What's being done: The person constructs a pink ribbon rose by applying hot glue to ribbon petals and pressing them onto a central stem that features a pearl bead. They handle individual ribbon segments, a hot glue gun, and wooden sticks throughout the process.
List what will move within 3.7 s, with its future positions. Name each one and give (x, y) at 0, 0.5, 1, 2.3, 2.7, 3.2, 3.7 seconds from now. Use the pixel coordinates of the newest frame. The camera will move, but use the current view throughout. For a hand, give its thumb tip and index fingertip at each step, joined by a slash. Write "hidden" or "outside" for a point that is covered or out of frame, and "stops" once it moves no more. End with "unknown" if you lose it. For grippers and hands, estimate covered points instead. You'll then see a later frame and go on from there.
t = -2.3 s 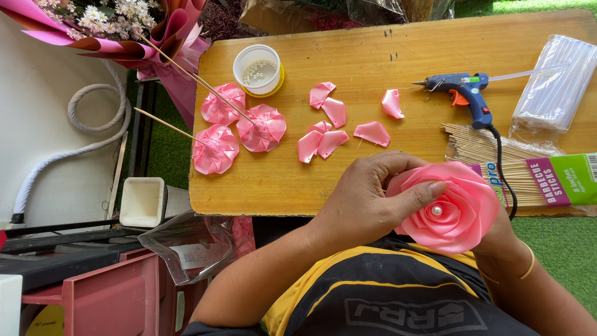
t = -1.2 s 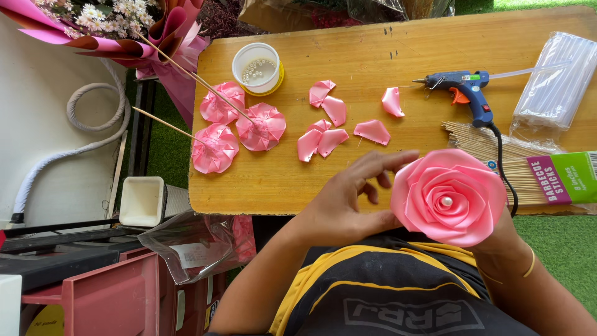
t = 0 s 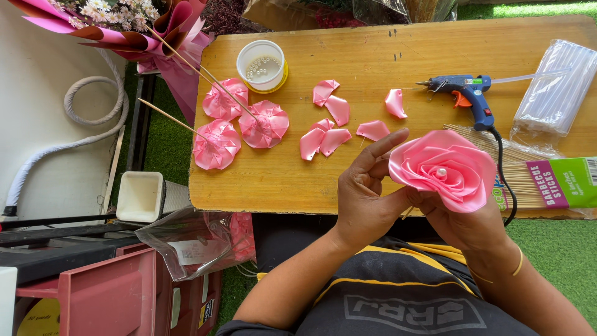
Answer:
pink ribbon rose with pearl on a stick: (442, 172) (435, 182) (510, 107) (512, 214) (506, 226) (504, 222) (501, 219)
blue hot glue gun: (465, 91) (465, 91) (465, 91) (449, 153) (443, 160) (437, 157) (433, 154)
pink ribbon petal: (311, 144) (311, 144) (311, 144) (351, 156) (353, 160) stops
left hand: (431, 192)/(405, 133) (417, 197)/(391, 137) (305, 149)/(297, 127) (348, 172)/(354, 147) (349, 174)/(357, 148) stops
right hand: (432, 188)/(426, 150) (417, 208)/(430, 150) (491, 147)/(497, 140) (484, 182)/(484, 154) (498, 166)/(476, 159) (488, 160)/(472, 152) (477, 180)/(481, 154)

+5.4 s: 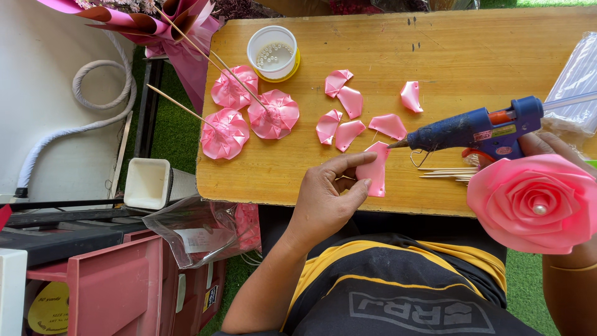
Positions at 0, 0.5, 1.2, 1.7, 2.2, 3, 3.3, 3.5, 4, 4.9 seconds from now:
pink ribbon rose with pearl on a stick: hidden hidden (526, 76) (514, 88) (507, 183) (485, 201) (488, 200) (486, 200) (474, 201) (466, 207)
pink ribbon petal: (374, 169) (373, 169) (356, 166) (362, 159) (409, 174) (435, 179) (435, 180) (434, 180) (421, 179) (416, 182)
left hand: (368, 186)/(375, 157) (370, 186)/(377, 156) (356, 175)/(353, 150) (361, 166)/(352, 137) (400, 188)/(407, 156) (436, 214)/(444, 159) (440, 217)/(447, 160) (437, 218)/(447, 159) (439, 226)/(431, 134) (458, 188)/(443, 205)

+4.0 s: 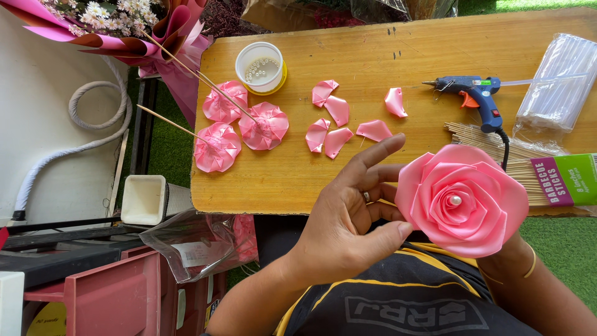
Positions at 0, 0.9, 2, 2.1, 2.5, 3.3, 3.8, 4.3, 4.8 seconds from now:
pink ribbon rose with pearl on a stick: (461, 201) (441, 208) (449, 196) (450, 196) (446, 199) (361, 167) (351, 166) (349, 167) (345, 168)
blue hot glue gun: (473, 91) (473, 91) (473, 91) (473, 91) (473, 91) (473, 91) (473, 91) (473, 91) (488, 86)
pink ribbon petal: (409, 182) (397, 185) (398, 184) (401, 177) (400, 184) hidden hidden hidden hidden
left hand: (413, 227)/(403, 140) (431, 190)/(420, 206) (414, 226)/(407, 162) (421, 226)/(421, 190) (416, 212)/(413, 201) (356, 159)/(350, 170) (357, 173)/(344, 141) (344, 181)/(331, 157) (425, 201)/(428, 182)
right hand: (451, 171)/(439, 165) (460, 185)/(416, 175) (455, 174)/(424, 166) (460, 189)/(441, 170) (436, 203)/(429, 181) (438, 176)/(409, 150) (405, 157)/(391, 156) (448, 140)/(443, 120) (493, 118)/(504, 108)

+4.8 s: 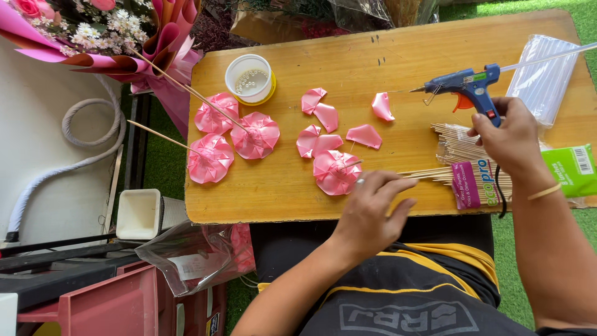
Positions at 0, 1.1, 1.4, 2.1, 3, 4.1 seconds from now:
blue hot glue gun: (468, 86) (461, 152) (458, 174) (472, 204) (462, 194) (467, 178)
pack of barbecue sticks: (522, 178) (522, 178) (522, 178) (528, 159) (587, 29) (329, 64)
left hand: (414, 199)/(416, 181) (466, 201)/(453, 185) (465, 220)/(464, 210) (470, 248)/(439, 244) (462, 246)/(427, 240) (473, 235)/(449, 235)
right hand: (477, 117)/(487, 107) (436, 203)/(469, 181) (485, 205)/(501, 160) (480, 177)/(481, 138) (545, 38)/(556, 26) (335, 89)/(326, 97)

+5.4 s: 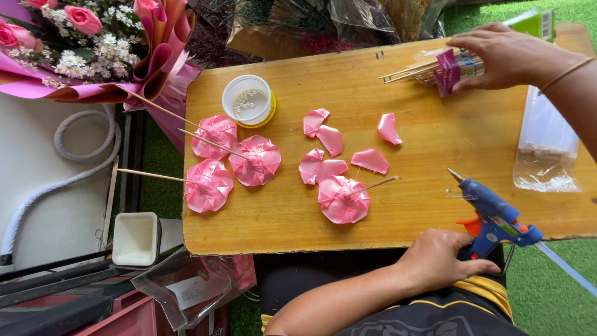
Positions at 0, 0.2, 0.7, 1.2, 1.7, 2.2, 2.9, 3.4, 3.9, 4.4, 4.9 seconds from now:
blue hot glue gun: (494, 215) (495, 221) (501, 185) (496, 152) (501, 138) (525, 148) (524, 230) (512, 242) (514, 228) (517, 213) (490, 151)
pink ribbon petal: (332, 168) (332, 168) (332, 168) (332, 168) (332, 168) (334, 170) (365, 225) (373, 231) (378, 245) (379, 253) (311, 234)
clear bag of glue sticks: (548, 133) (548, 133) outside (587, 153) stops
left hand: (496, 270)/(465, 261) (498, 271)/(472, 264) (508, 230)/(471, 229) (516, 187)/(493, 191) (414, 294)/(425, 275) (328, 170)/(322, 166) (360, 237)/(359, 216) (369, 243)/(368, 223) (375, 256)/(374, 235) (376, 261)/(377, 240) (311, 238)/(301, 213)
right hand: (457, 92)/(448, 42) (503, 95)/(537, 54) (570, 132)/outside (523, 190)/(507, 187) (505, 155)/(490, 157) (509, 167)/(512, 162) (495, 235)/(522, 185) (486, 244)/(501, 196) (491, 231)/(511, 185) (492, 219)/(514, 178) (479, 170)/(509, 160)

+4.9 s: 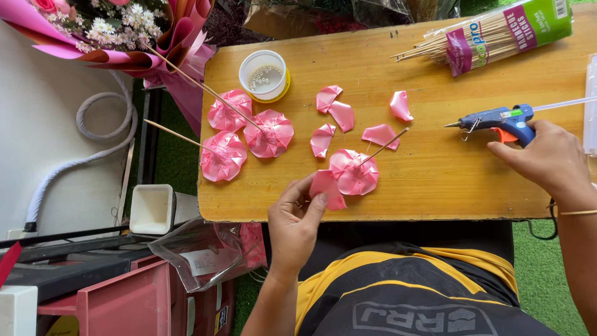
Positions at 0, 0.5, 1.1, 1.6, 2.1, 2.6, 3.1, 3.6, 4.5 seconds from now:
pink ribbon rose with pearl on a stick: (354, 172) (345, 171) (434, 198) (481, 207) (469, 213) (461, 215) (452, 215) (441, 212) (430, 221)
pink ribbon petal: (326, 189) (306, 180) (316, 175) (398, 189) (408, 185) (404, 193) (403, 190) (393, 185) (388, 186)
left hand: (326, 194)/(317, 171) (304, 187)/(292, 170) (316, 188)/(314, 169) (392, 212)/(405, 177) (397, 218)/(422, 169) (395, 227)/(428, 174) (393, 231)/(411, 151) (425, 217)/(424, 174) (421, 202)/(392, 216)
right hand: (491, 144)/(523, 136) (367, 193)/(355, 182) (466, 182)/(426, 172) (470, 202)/(431, 195) (448, 199)/(415, 197) (437, 198)/(409, 200) (428, 198)/(404, 202) (409, 190)/(393, 188) (446, 190)/(419, 189)

